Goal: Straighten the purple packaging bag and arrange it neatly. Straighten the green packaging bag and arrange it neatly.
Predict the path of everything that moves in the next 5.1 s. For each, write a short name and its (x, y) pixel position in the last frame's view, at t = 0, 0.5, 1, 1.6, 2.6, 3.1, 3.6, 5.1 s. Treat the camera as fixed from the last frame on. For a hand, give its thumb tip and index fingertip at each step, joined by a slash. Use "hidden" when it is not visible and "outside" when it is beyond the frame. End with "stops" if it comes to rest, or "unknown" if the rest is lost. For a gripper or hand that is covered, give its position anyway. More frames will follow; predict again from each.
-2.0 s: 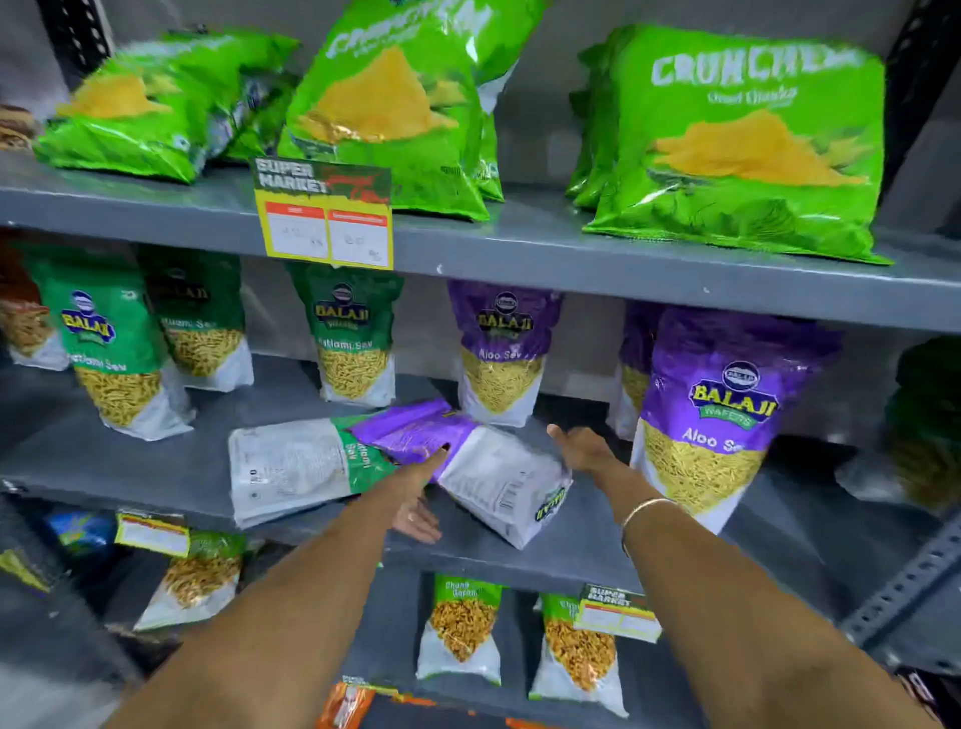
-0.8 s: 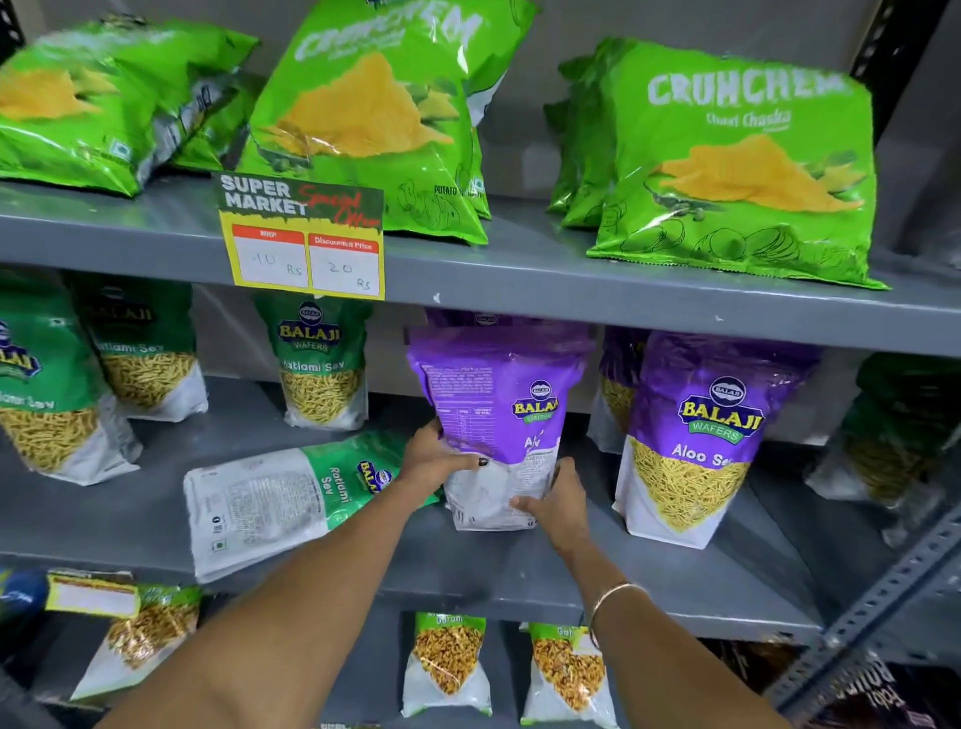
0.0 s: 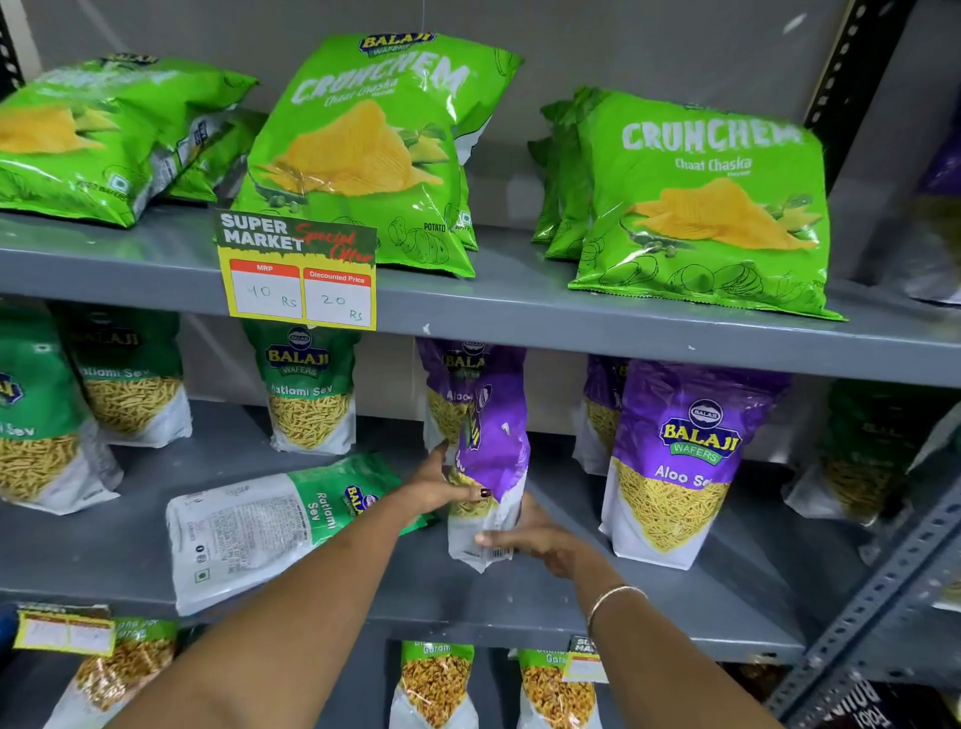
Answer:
green Ratlami Sev bag: (278, 526) (278, 526) (278, 526) (223, 530) (226, 418) (218, 423) (237, 433) (252, 423)
left hand: (483, 500)/(452, 445) (457, 496)/(437, 462) (441, 496)/(425, 473) (238, 489)/(238, 499) (235, 490)/(227, 455) (191, 495)/(220, 466) (239, 503)/(252, 445) outside
right hand: (466, 543)/(493, 501) (512, 513)/(516, 485) (504, 521)/(507, 512) (313, 521)/(315, 554) (277, 450)/(307, 424) (271, 489)/(288, 486) (244, 522)/(284, 462) (88, 500)/(110, 499)

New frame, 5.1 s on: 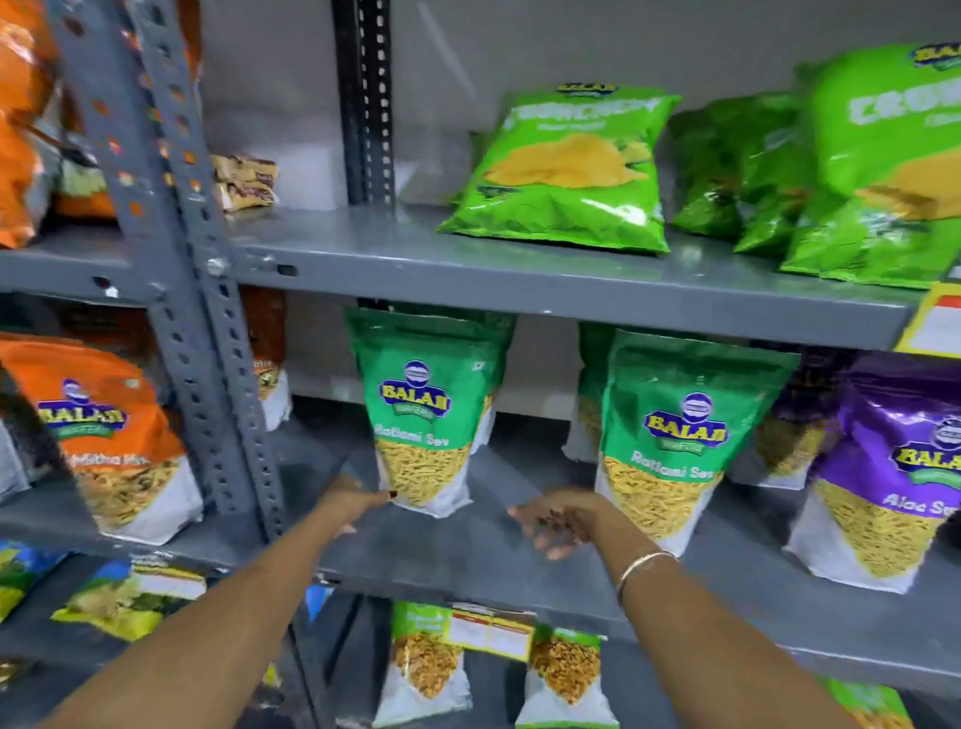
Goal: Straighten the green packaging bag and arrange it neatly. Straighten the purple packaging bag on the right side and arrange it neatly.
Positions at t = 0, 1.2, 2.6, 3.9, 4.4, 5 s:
purple Aloo Sev bag: (892, 481) (892, 481) (892, 481) (892, 481) (917, 492) outside
green Ratlami Sev bag: (676, 443) (676, 443) (663, 467) (612, 487) stops
green Ratlami Sev bag: (422, 410) (424, 457) (388, 479) stops
left hand: (393, 492)/(371, 492) (384, 549)/(365, 529) (637, 554)/(597, 523) (874, 564)/(818, 523) (950, 586)/(870, 534) outside/(857, 559)
right hand: (505, 510)/(510, 509) (425, 533)/(453, 499) (678, 560)/(687, 507) (923, 542)/outside (934, 587)/(898, 536) outside/(951, 574)

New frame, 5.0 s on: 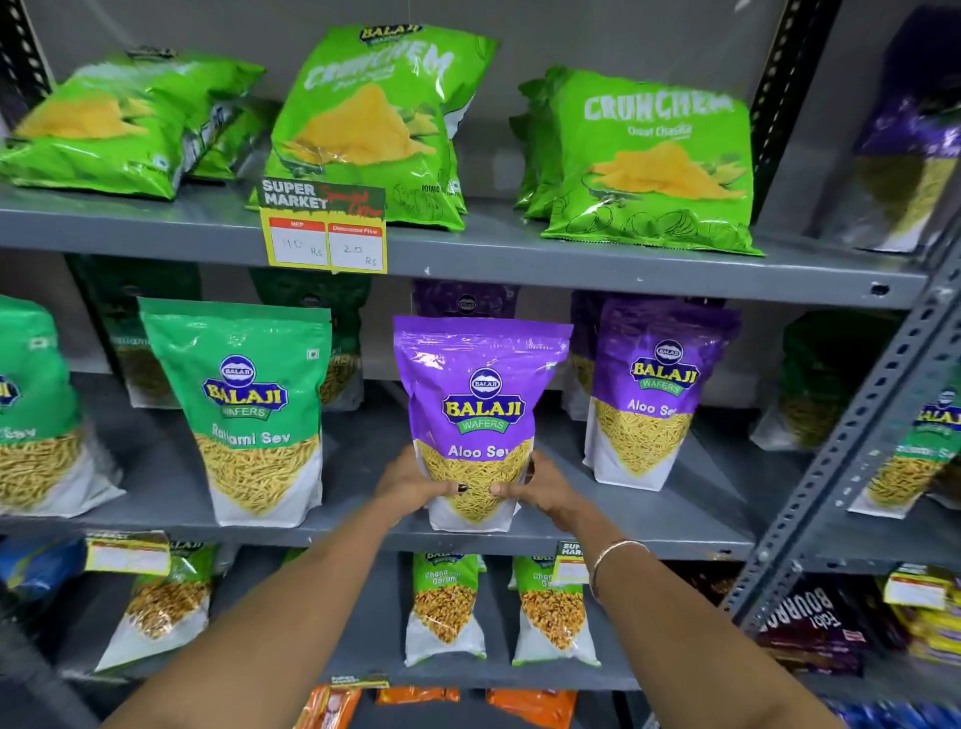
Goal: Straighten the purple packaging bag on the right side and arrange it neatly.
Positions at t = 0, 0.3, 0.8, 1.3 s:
purple Aloo Sev bag: (653, 391) (653, 391) (653, 391) (636, 419)
left hand: (468, 491)/(439, 456) (451, 527)/(423, 533) (612, 453)/(568, 425) (650, 488)/(600, 466)
right hand: (492, 495)/(502, 460) (522, 478)/(545, 457) (654, 449)/(669, 444) (671, 490)/(670, 466)

